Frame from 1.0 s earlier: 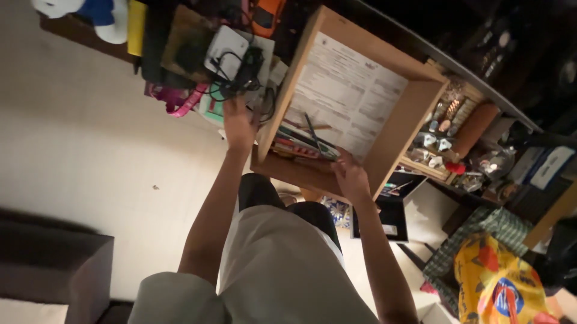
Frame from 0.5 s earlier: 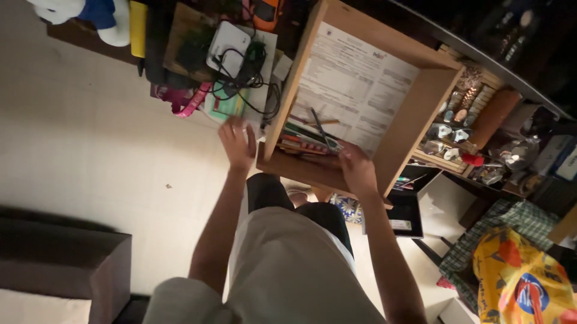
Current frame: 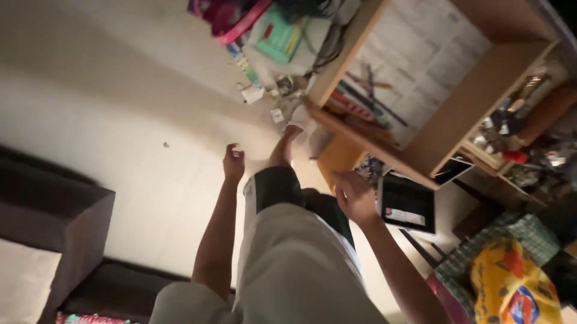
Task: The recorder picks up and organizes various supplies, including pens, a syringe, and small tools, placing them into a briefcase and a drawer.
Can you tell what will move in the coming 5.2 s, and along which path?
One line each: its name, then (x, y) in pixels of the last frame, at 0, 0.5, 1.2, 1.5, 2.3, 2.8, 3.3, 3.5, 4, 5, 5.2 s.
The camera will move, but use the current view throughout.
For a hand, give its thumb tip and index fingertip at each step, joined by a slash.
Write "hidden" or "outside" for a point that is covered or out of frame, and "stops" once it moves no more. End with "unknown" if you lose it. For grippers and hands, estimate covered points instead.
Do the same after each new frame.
small metal nippers: hidden (263, 144) (267, 145) (261, 146) (186, 151) (185, 76) outside outside outside hidden hidden
thin metal tool: hidden (289, 107) (281, 114) (278, 117) (263, 92) (315, 12) hidden hidden hidden hidden hidden
left hand: (242, 149)/(236, 142) (231, 172)/(229, 167) (265, 149)/(266, 144) (257, 152)/(260, 148) (182, 161)/(185, 159) (177, 90)/(181, 90) outside outside unknown
right hand: (340, 180)/(336, 172) (304, 170)/(303, 166) (295, 110)/(295, 107) (290, 117)/(290, 117) (262, 92)/(270, 78) (312, 25)/(326, 16) outside outside outside unknown

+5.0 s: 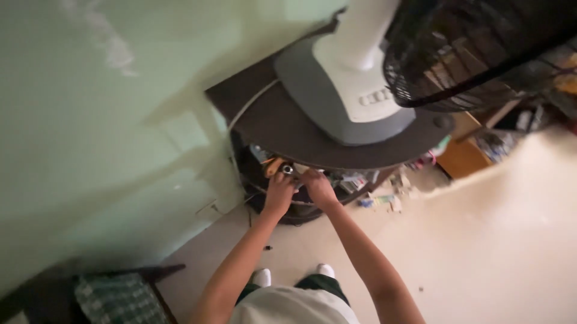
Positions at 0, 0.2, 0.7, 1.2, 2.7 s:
left hand: (296, 190)/(297, 183) (312, 207)/(316, 199) (392, 232)/(392, 241) (448, 210)/(448, 209) (461, 118)/(459, 112)
right hand: (307, 182)/(301, 176) (326, 194)/(324, 185) (439, 253)/(443, 264) (508, 228)/(507, 212) (529, 89)/(524, 88)

